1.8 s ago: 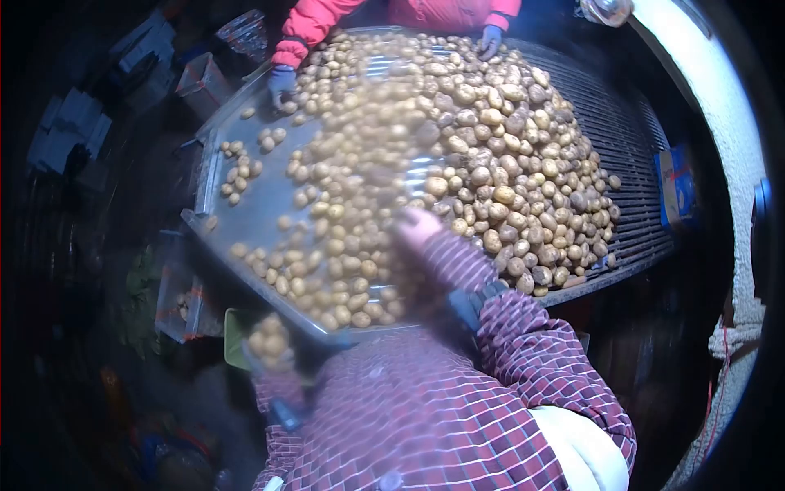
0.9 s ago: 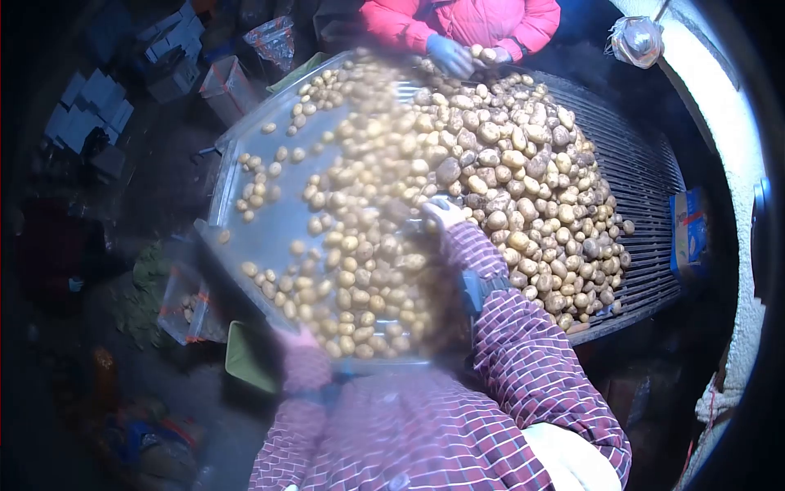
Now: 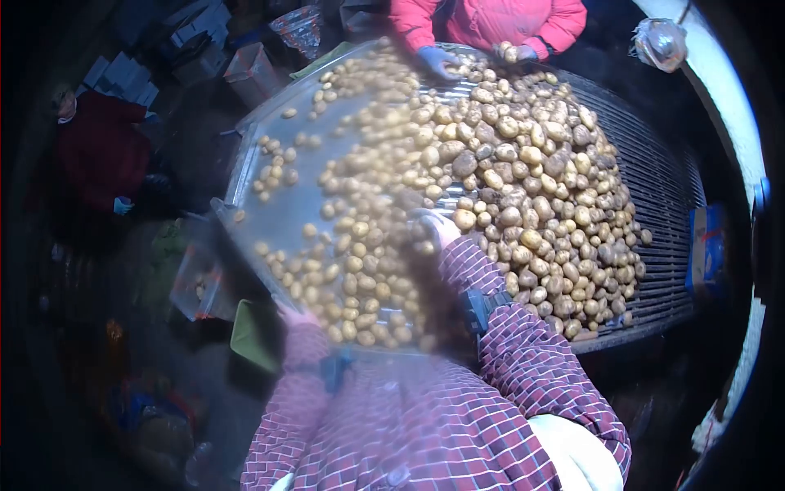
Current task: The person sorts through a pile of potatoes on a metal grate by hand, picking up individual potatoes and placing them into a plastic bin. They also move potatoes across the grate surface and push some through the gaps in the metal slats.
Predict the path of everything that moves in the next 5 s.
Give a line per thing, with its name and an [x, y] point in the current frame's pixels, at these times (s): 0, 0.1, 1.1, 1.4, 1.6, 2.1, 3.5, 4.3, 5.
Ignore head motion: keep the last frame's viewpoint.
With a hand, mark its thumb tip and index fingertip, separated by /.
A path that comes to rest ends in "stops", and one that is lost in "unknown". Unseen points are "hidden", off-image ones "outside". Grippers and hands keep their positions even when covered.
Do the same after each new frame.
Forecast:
handful of small potatoes: hidden hidden [326, 321] [284, 312] [194, 294] hidden hidden hidden hidden
dark brown potato: hidden hidden hidden hidden hidden hidden hidden [397, 216] [396, 271]
left hand: [299, 308]/[271, 296] [302, 307]/[273, 296] [299, 308]/[328, 304] [258, 302]/[277, 296] [185, 299]/[198, 287] [372, 285]/[367, 257] [350, 322]/[360, 315] [362, 277]/[368, 270] [385, 293]/[392, 290]
right hand: [416, 224]/[410, 212] [426, 220]/[413, 216] [349, 336]/[349, 301] [361, 334]/[359, 329] [382, 329]/[378, 322] [465, 313]/[480, 294] [402, 260]/[397, 235] [393, 226]/[396, 201] [400, 253]/[394, 254]

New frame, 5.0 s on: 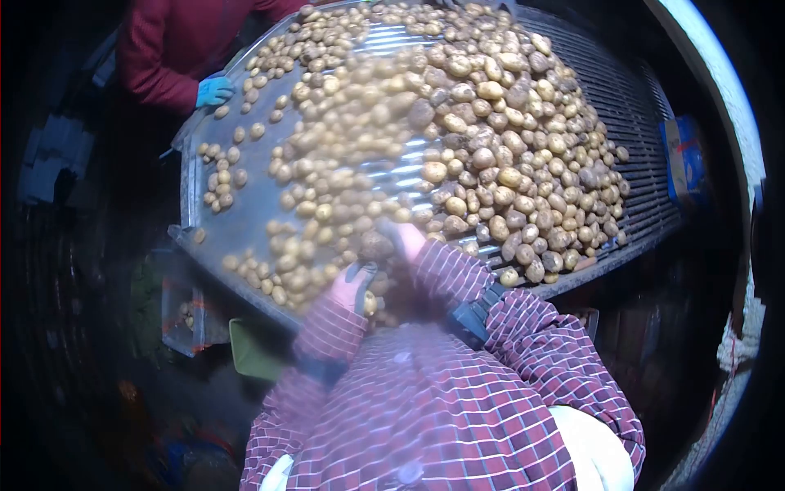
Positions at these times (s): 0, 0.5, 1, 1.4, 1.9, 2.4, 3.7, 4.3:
dark brown potato: [375, 245] [403, 254] [535, 336] [499, 381] hidden hidden hidden hidden
handful of yellow potatoes: hidden hidden [418, 300] [420, 302] [383, 304] [375, 284] [249, 362] hidden
left hand: [371, 273]/[377, 268] [411, 280]/[397, 239] [431, 302]/[438, 282] [436, 301]/[445, 267] [395, 278]/[400, 264] [395, 263]/[398, 245] [241, 355]/[241, 342] [351, 259]/[360, 254]
right hand: [376, 226]/[369, 229] [417, 266]/[416, 227] [550, 328]/[541, 321] [525, 375]/[520, 373] [481, 240]/[482, 222] [455, 215]/[461, 197] [451, 291]/[445, 283] [437, 214]/[435, 195]

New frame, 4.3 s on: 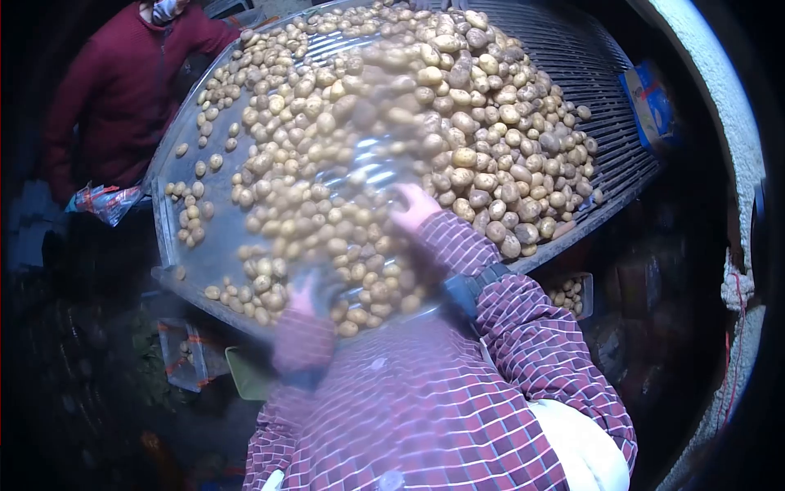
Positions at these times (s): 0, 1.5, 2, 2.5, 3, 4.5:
left hand: [317, 269]/[326, 263] [231, 311]/[230, 299] [174, 344]/[177, 334] [402, 301]/[407, 268] [298, 290]/[288, 261] [333, 335]/[332, 317]
right hand: [392, 209]/[389, 191] [253, 329]/[219, 299] [417, 239]/[417, 221] [426, 289]/[434, 250] [416, 277]/[401, 255] [352, 305]/[347, 280]

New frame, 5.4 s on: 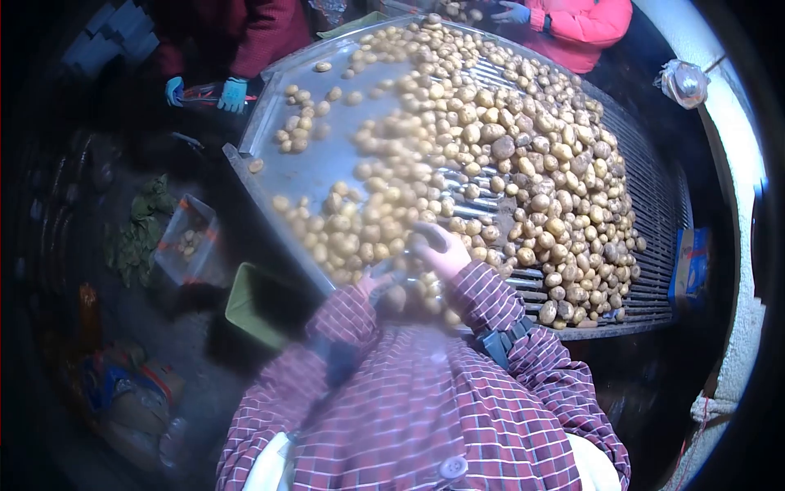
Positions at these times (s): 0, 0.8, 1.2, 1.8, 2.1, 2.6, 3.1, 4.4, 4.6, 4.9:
handful of brownish potatoes: [392, 298] [174, 231] hidden hidden hidden hidden hidden hidden hidden hidden
left hand: [406, 277]/[410, 257] [154, 224]/[161, 223] [378, 267]/[371, 222] [307, 182]/[293, 161] [307, 172]/[300, 151] [356, 195]/[346, 166] [375, 187]/[373, 176] [401, 294]/[404, 259] [376, 256]/[380, 221] [329, 206]/[325, 173]
right hand: [414, 245]/[413, 225] [403, 249]/[405, 227] [402, 289]/[397, 253] [375, 175]/[374, 150] [370, 155]/[368, 143] [419, 192]/[421, 184] [469, 229]/[473, 220] [434, 291]/[430, 268] [399, 261]/[395, 235] [475, 201]/[482, 178]

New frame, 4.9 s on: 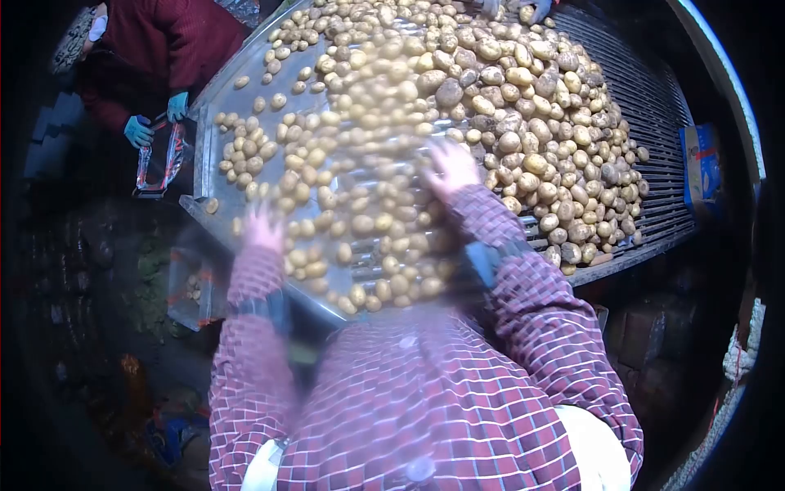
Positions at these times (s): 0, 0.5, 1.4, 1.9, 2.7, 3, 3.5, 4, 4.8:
handful of small brown potatoes: hidden hidden hidden hidden hidden hidden [418, 171] [370, 155] [213, 269]
left hand: [283, 223]/[268, 193] [321, 216]/[320, 188] [373, 179]/[364, 165] [286, 147]/[284, 138] [304, 130]/[305, 115] [288, 153]/[288, 138] [352, 137]/[343, 124] [340, 152]/[344, 140] [198, 272]/[201, 261]
right hand: [426, 168]/[425, 140] [396, 210]/[388, 185] [390, 205]/[390, 186] [389, 210]/[385, 185] [386, 204]/[385, 185] [385, 206]/[385, 181] [435, 155]/[404, 154] [399, 157]/[394, 146] [382, 237]/[379, 224]

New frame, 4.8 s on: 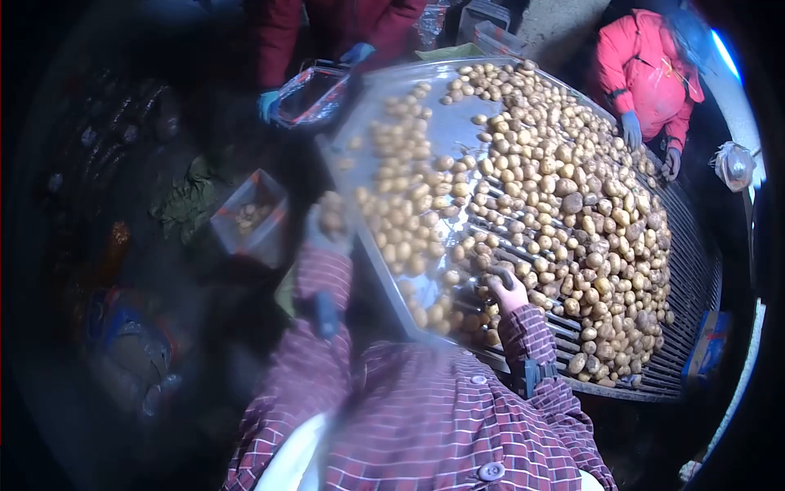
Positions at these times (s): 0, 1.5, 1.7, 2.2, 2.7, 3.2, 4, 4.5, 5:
handful of yellow and brown potatoes: hidden [467, 313] [449, 323] [471, 336] [487, 348] [527, 335] [505, 328] [345, 320] hidden
left hand: [316, 207]/[323, 200] [469, 321]/[469, 298] [453, 305]/[451, 301] [478, 331]/[480, 318] [499, 334]/[504, 328] [537, 318]/[536, 318] [502, 317]/[507, 312] [326, 308]/[339, 302] [365, 287]/[361, 278]
right hand: [488, 280]/[488, 269] [507, 279]/[510, 267] [508, 283]/[503, 275] [565, 322]/[563, 314] [549, 330]/[553, 310] [575, 318]/[574, 303] [583, 299]/[593, 289] [487, 316]/[475, 298] [580, 312]/[571, 308]

